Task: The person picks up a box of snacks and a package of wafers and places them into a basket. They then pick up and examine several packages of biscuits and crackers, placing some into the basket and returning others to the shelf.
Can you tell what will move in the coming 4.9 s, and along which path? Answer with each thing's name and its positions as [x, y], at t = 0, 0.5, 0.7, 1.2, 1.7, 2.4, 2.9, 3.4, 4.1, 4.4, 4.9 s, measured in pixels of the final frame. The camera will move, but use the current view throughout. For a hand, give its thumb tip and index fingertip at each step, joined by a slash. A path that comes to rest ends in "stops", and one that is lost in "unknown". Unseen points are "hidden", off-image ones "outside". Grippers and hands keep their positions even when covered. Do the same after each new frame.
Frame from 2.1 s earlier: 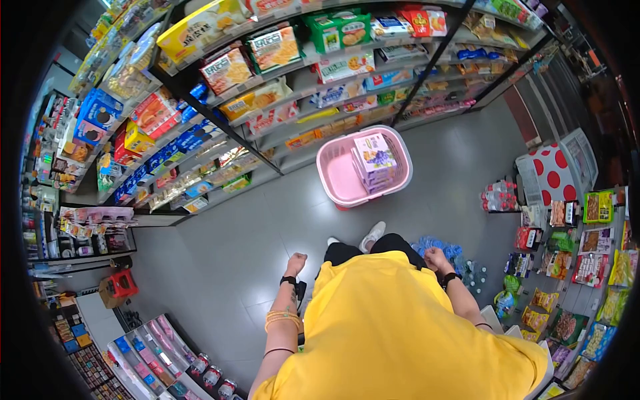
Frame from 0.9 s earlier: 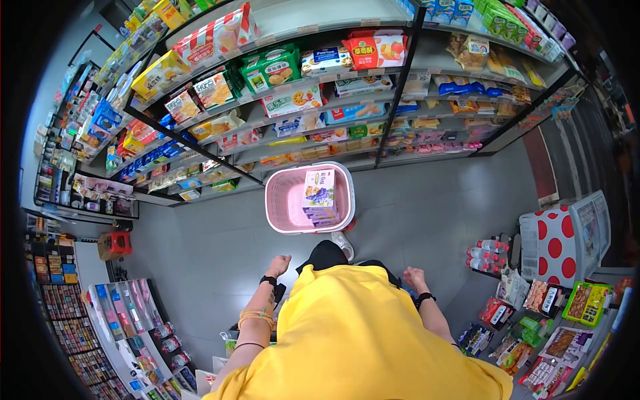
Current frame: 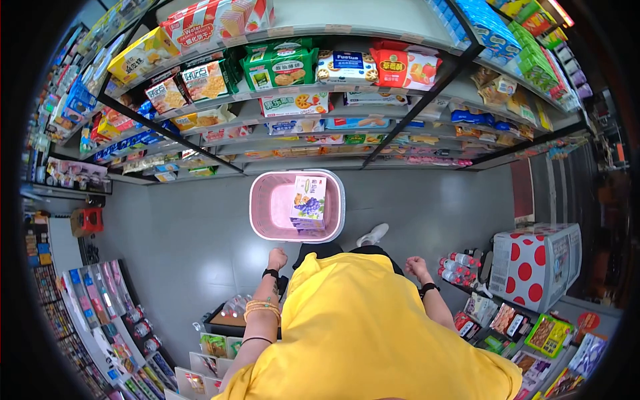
pair of purple grape pastry boxes: [309, 199] [309, 199] [309, 199] [309, 199] [310, 199] [306, 200] [305, 163] [349, 151] [361, 193] [349, 212] [340, 216]
left hand: [284, 256]/[284, 256] [302, 259]/[300, 259] [300, 257]/[300, 254] [286, 213]/[283, 218] [296, 206]/[300, 215] [293, 208]/[297, 213] [289, 205]/[277, 177] [333, 228]/[279, 166] [319, 221]/[320, 196] [326, 229]/[309, 184] [320, 223]/[305, 189]
right hand: [408, 260]/[408, 259] [425, 227]/[423, 227] [423, 218]/[422, 218] [410, 253]/[408, 252] [408, 285]/[407, 285] [394, 251]/[394, 249] [326, 219]/[326, 183] [379, 190]/[360, 163] [391, 211]/[377, 193] [378, 218]/[376, 185] [371, 214]/[373, 185]

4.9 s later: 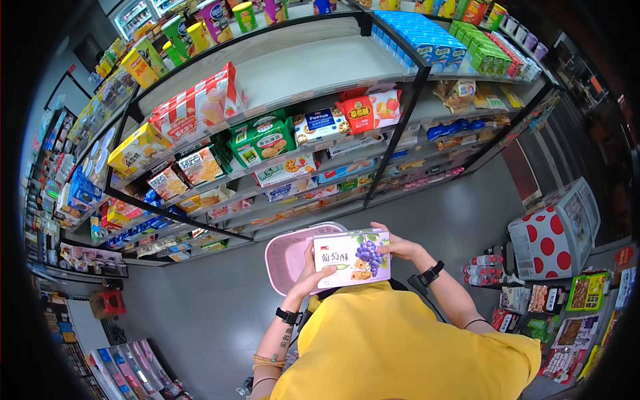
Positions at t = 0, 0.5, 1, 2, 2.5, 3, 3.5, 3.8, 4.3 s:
pair of purple grape pastry boxes: [352, 259] [354, 264] [337, 203] [358, 50] stops
pair of purple grape pastry boxes: [316, 266] [316, 266] [316, 266] [316, 266] [316, 266] [316, 266] [309, 238] [315, 235] [309, 237]
left hand: [334, 270]/[314, 244] [338, 280]/[312, 245] [317, 260]/[285, 229] [306, 286]/[300, 286] [312, 285]/[305, 284] [310, 274]/[305, 274] [311, 260]/[315, 270] [315, 259]/[320, 263] [312, 259]/[318, 259]
right hand: [377, 250]/[373, 224] [367, 264]/[341, 232] [370, 202]/[322, 163] [371, 42]/[342, 19] [369, 45]/[339, 4] [399, 254]/[398, 249] [445, 329]/[443, 327] [436, 337]/[434, 337] [431, 321]/[429, 320]

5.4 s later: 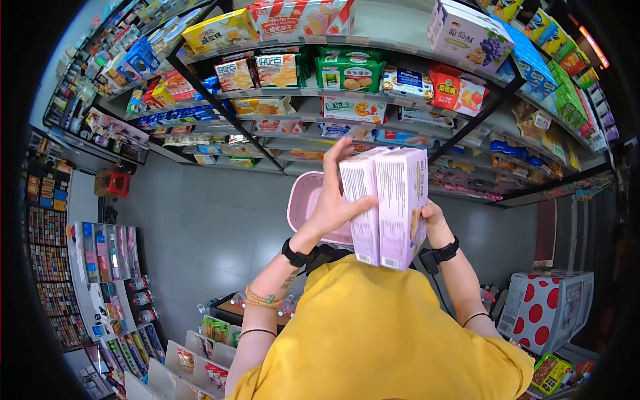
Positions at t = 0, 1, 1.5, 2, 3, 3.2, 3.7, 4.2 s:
pair of purple grape pastry boxes: [385, 205] [394, 188] [380, 168] outside outside outside outside [394, 15]
left hand: [378, 204]/[345, 142] [378, 205]/[367, 148] [360, 199]/[340, 155] [304, 226]/[301, 227] [300, 237]/[296, 237] [301, 239]/[297, 240] [300, 243]/[297, 245] [301, 245]/[298, 246]
right hand: [424, 213]/[399, 195] [410, 208]/[395, 148] [408, 185]/[391, 126] outside outside outside outside [408, 16]/outside

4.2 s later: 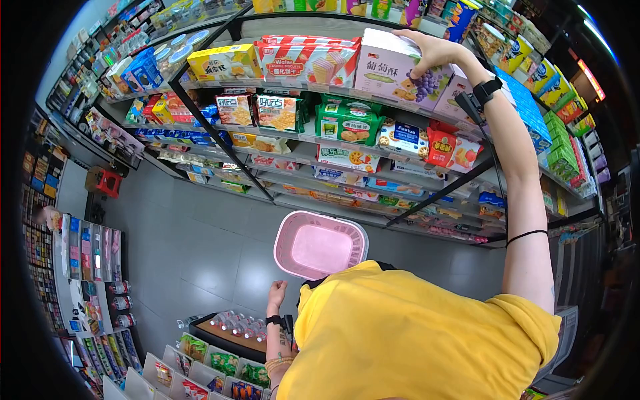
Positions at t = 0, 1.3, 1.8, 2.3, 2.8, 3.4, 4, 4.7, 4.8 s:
left hand: [285, 281]/[282, 282] [295, 286]/[289, 288] [307, 292]/[293, 286] [294, 326]/[281, 324] [295, 315]/[287, 312] [269, 314]/[265, 317] [277, 298]/[275, 303] [277, 305]/[273, 305] [279, 306]/[274, 305]
right hand: [415, 75]/[394, 34] [495, 369]/[469, 340] [398, 319]/[402, 315] [390, 348]/[390, 347] [396, 335]/[396, 334] [390, 340]/[390, 339] [391, 343]/[390, 342] [390, 347]/[389, 346] [390, 348]/[390, 347]

